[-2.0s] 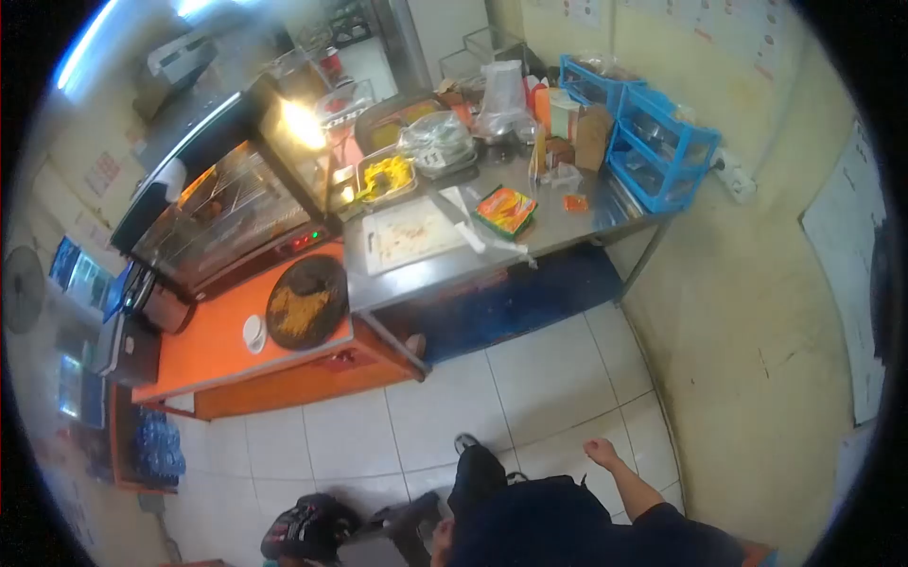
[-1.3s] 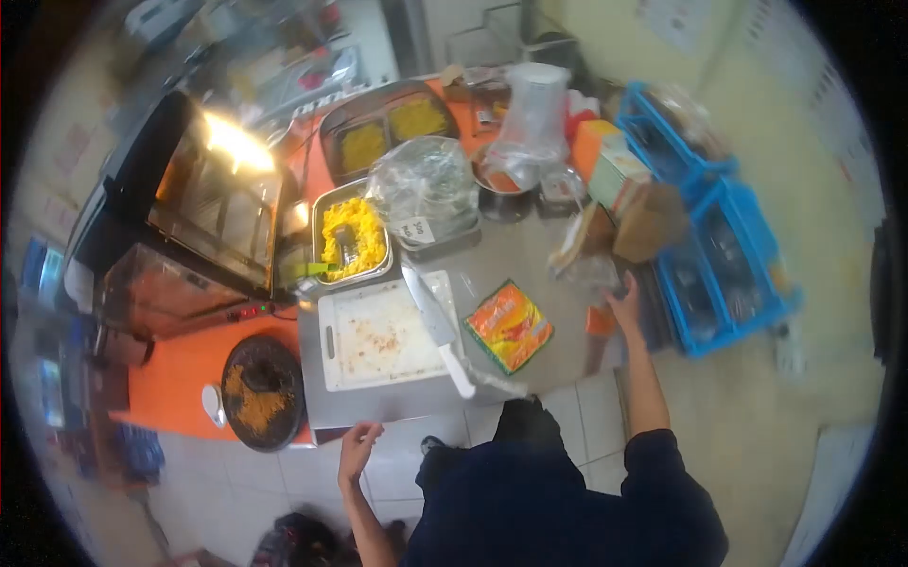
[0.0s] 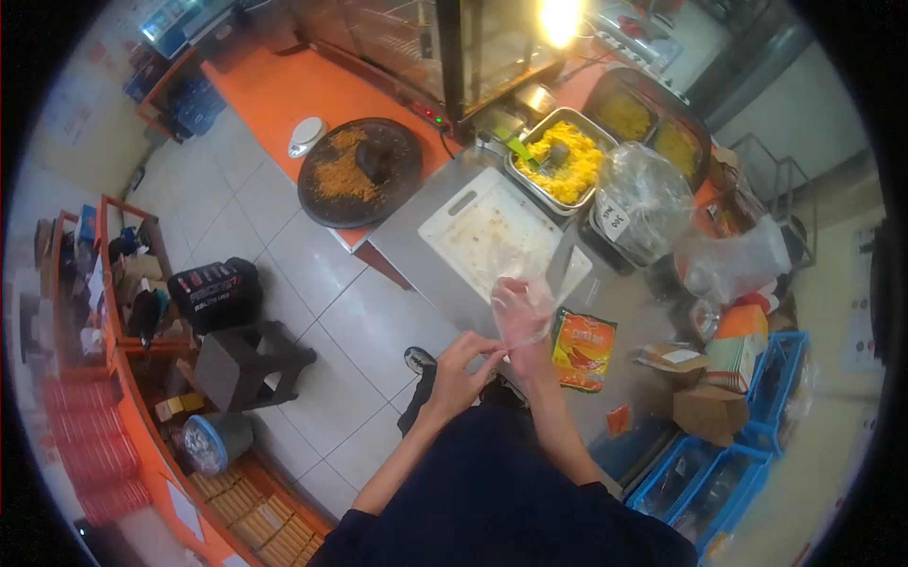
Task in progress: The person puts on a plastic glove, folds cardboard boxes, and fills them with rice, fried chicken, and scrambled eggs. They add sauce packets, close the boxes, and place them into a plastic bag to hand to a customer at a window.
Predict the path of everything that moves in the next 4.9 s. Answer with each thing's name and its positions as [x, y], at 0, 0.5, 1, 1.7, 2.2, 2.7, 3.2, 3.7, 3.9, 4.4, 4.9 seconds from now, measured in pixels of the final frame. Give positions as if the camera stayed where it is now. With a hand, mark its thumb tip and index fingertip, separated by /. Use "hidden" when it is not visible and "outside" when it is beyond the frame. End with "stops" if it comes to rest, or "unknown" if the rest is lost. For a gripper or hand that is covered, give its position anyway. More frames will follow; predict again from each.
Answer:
stack of brown cardboard boxes: hidden hidden hidden hidden [156, 376] [156, 376] [213, 322] [232, 343] [258, 321] [830, 392] [793, 411]
left hand: [503, 355]/[502, 347] [573, 407]/[576, 397] [538, 293]/[540, 282] [606, 325]/[619, 297] [472, 321]/[467, 314] [287, 381]/[277, 376] [250, 342]/[214, 343] [305, 308]/[271, 289] [365, 313]/[334, 275] [803, 437]/[811, 359] [765, 448]/[783, 391]
right hand: [547, 303]/[507, 278] [633, 334]/[590, 276] [653, 355]/[584, 305] [661, 370]/[609, 294] [557, 322]/[498, 280] [298, 352]/[279, 345] [324, 329]/[307, 331] [427, 355]/[409, 334] [498, 386]/[477, 353] [620, 510]/[622, 479] [600, 530]/[609, 507]

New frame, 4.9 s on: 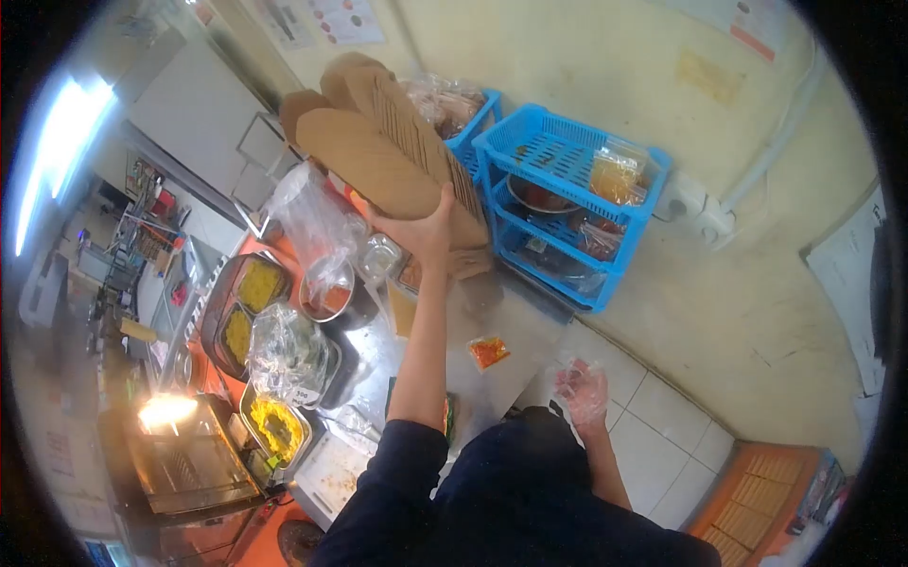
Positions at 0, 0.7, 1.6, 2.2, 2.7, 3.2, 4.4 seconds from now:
stack of brown cardboard boxes: [390, 159] [386, 152] [403, 144] [433, 159] [464, 155] stops
left hand: [445, 185]/[368, 198] [454, 173]/[367, 190] [462, 172]/[378, 177] [438, 191]/[407, 146] [409, 268]/[370, 245] [368, 375]/[345, 364] [307, 410]/[290, 399]
right hand: [603, 368]/[575, 360] [602, 362]/[578, 355] [533, 320]/[536, 299] [463, 216]/[485, 183] [482, 294]/[452, 247] [368, 364]/[331, 338] [360, 398]/[336, 392]

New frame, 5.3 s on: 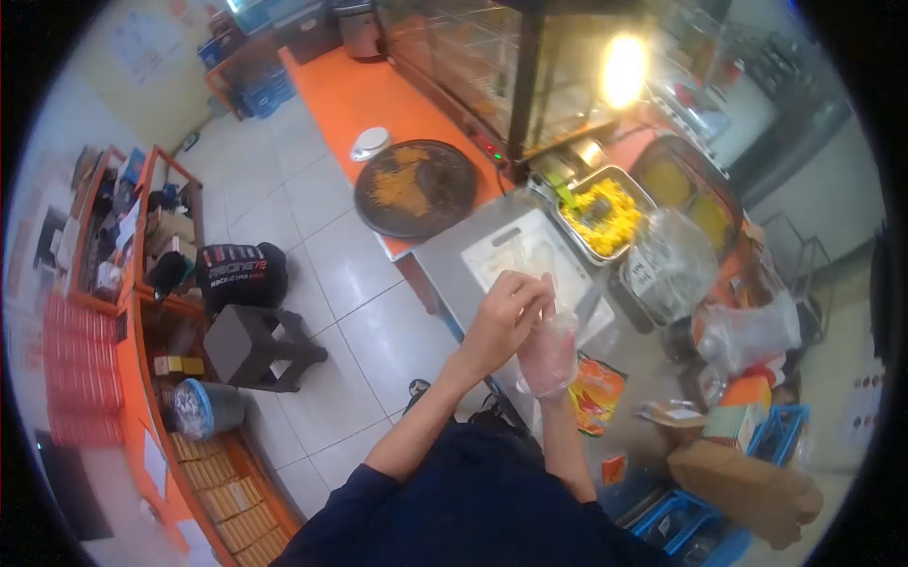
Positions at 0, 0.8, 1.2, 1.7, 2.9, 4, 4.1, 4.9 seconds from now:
left hand: [542, 304]/[546, 293] [327, 239]/[324, 219] [298, 154]/[300, 138] [282, 70]/[284, 68] [343, 318]/[354, 329] [434, 556]/[448, 556] [368, 566]/outside outside
right hand: [580, 330]/[546, 277] [324, 135]/[332, 115] [282, 64]/[299, 63] [282, 72]/[297, 64] [287, 313]/[323, 323] [283, 485]/[295, 482] [274, 493]/[284, 490] [272, 553]/[281, 552]

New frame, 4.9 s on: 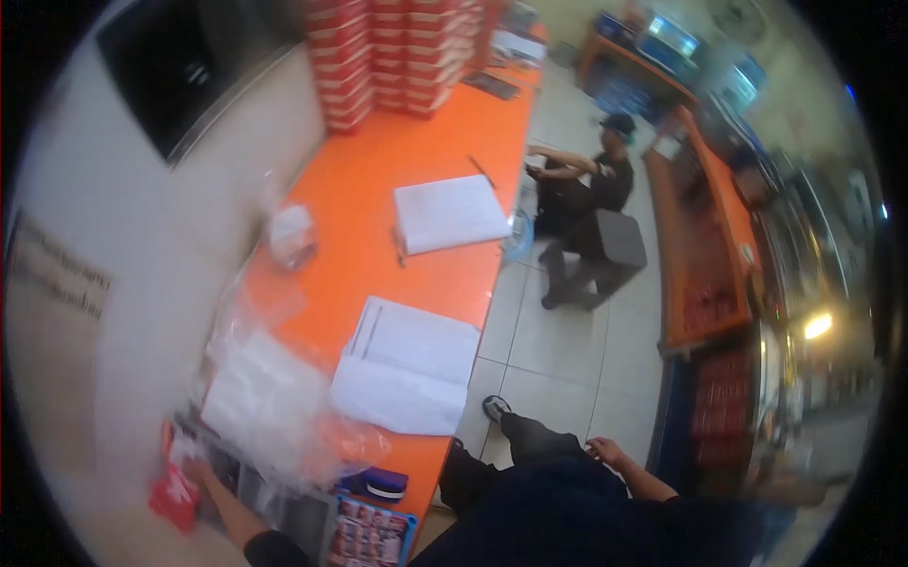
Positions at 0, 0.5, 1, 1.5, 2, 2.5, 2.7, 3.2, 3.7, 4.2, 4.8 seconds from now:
red and clear pack of plastic gloves: [177, 482] [300, 459] [511, 377] [655, 388] [652, 380] [671, 364] [666, 362] [580, 388] [208, 467] stops
left hand: [183, 440]/[170, 443] [152, 450]/[138, 454] [532, 378]/[524, 371] [656, 383]/[654, 379] [665, 379]/[665, 373] [690, 372]/[687, 365] [688, 369]/[683, 364] [612, 387]/[609, 375] [126, 494]/[114, 512] [580, 350]/[575, 343] [619, 294]/[614, 298]
right hand: [588, 443]/[584, 446] [580, 466]/[578, 469] [663, 357]/[661, 350] [677, 385]/[677, 380] [680, 372]/[678, 370] [710, 357]/[708, 353] [716, 357]/[717, 353] [714, 354]/[706, 347] [612, 391]/[598, 393] [608, 332]/[603, 326] [661, 314]/[655, 308]

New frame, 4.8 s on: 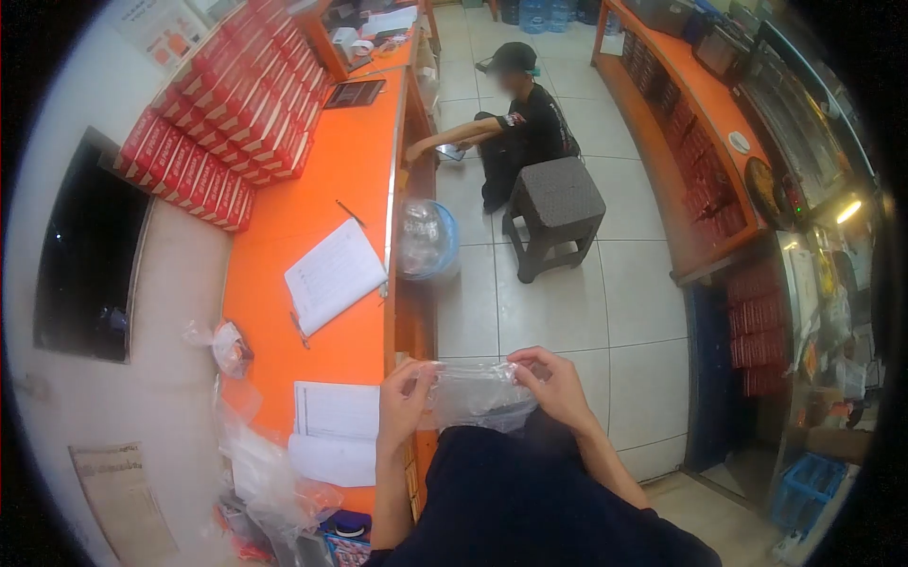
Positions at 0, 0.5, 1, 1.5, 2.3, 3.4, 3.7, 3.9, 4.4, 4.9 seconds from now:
left hand: [434, 371]/[436, 372] [604, 300]/[600, 301] [579, 184]/[578, 201] [634, 162]/[620, 160] [637, 132]/[623, 127] [634, 121]/[625, 118] [639, 120]/[637, 110] [662, 133]/[663, 125] [747, 193]/[754, 188] [792, 203]/[794, 204]
right hand: [515, 372]/[511, 361] [631, 329]/[635, 291] [638, 236]/[635, 238] [626, 173]/[629, 174] [616, 141]/[620, 139] [631, 134]/[635, 143] [671, 136]/[675, 159] [700, 158]/[681, 158] [774, 192]/[758, 173] [804, 195]/[795, 185]

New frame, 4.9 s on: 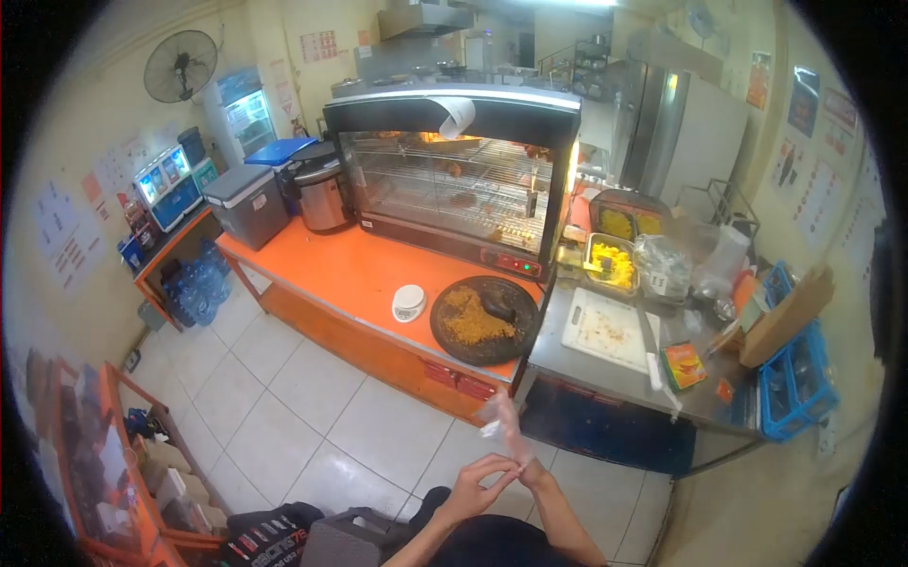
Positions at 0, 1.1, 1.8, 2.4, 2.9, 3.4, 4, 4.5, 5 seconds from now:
red takeaway food box: hidden hidden hidden hidden hidden hidden [470, 360] [401, 453] outside
red and green takeaway food box: hidden hidden hidden hidden hidden hidden [481, 354] [403, 420] [395, 537]
left hand: [514, 476]/[517, 469] [485, 314]/[482, 314] [481, 343]/[477, 340] [459, 486]/[461, 486] [450, 455]/[450, 455] [471, 369]/[463, 371] [478, 361]/[459, 358] [403, 461]/[396, 467] outside
right hand: [523, 418]/[498, 402] [445, 317]/[440, 302] [442, 316]/[433, 320] [558, 434]/[559, 434] [476, 432]/[473, 424] [478, 373]/[483, 360] [479, 373]/[485, 365] [410, 430]/[416, 428] [385, 497]/[374, 508]

